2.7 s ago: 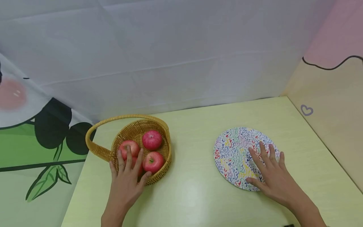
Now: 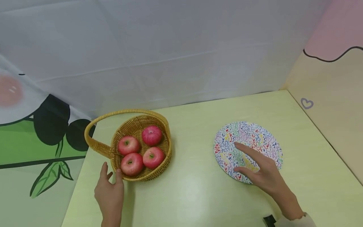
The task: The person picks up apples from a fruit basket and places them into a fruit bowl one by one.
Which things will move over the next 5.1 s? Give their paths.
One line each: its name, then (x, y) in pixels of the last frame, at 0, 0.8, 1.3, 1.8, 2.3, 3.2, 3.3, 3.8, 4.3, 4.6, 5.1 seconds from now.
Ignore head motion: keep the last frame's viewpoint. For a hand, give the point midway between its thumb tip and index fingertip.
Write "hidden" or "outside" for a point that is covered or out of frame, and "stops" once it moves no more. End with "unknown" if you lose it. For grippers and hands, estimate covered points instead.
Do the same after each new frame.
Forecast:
right hand: (231, 159) (209, 158) (193, 157) (176, 154) (163, 154) (148, 155) (147, 155) (144, 156) (145, 158) stops

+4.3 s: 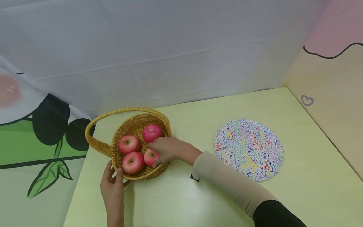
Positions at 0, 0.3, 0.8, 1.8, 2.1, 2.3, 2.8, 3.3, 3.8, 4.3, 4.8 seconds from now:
red apple: (151, 157) (151, 157) (152, 158) (151, 155) (151, 154) (152, 154) (153, 155) (161, 155) (177, 146) (194, 138) (214, 130)
right hand: (146, 157) (147, 160) (146, 159) (145, 157) (143, 153) (142, 153) (145, 155) (154, 157) (171, 148) (187, 138) (208, 129)

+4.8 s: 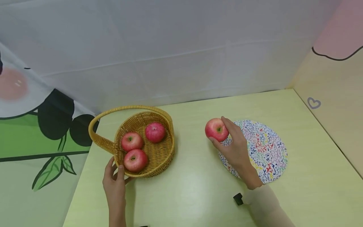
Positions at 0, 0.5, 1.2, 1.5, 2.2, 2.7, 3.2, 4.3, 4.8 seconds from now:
red apple: (217, 130) (237, 127) (249, 129) stops
right hand: (211, 129) (231, 125) (243, 126) (243, 127) (244, 127) (244, 126) (247, 125) (239, 122) (222, 129)

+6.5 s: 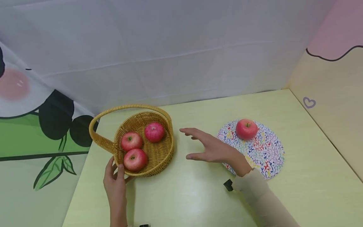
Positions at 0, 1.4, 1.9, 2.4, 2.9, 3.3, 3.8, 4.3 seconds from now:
right hand: (179, 143) (137, 150) (133, 156) (130, 158) stops

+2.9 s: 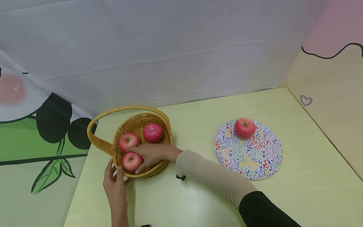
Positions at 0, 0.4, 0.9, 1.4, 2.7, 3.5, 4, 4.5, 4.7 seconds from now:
red apple: (133, 162) (132, 162) (132, 162) (132, 162) (135, 157) (148, 151) (163, 149) (185, 140) (194, 137)
right hand: (126, 161) (125, 163) (126, 162) (127, 162) (129, 157) (143, 151) (156, 150) (178, 141) (187, 137)

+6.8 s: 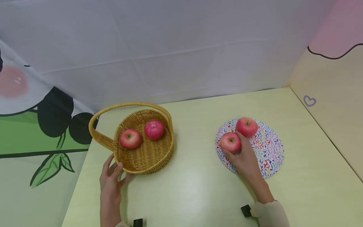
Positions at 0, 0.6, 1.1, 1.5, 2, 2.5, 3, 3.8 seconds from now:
right hand: (224, 142) (224, 142) (225, 140) (223, 136) (214, 134) (201, 139) (184, 140) (156, 142)

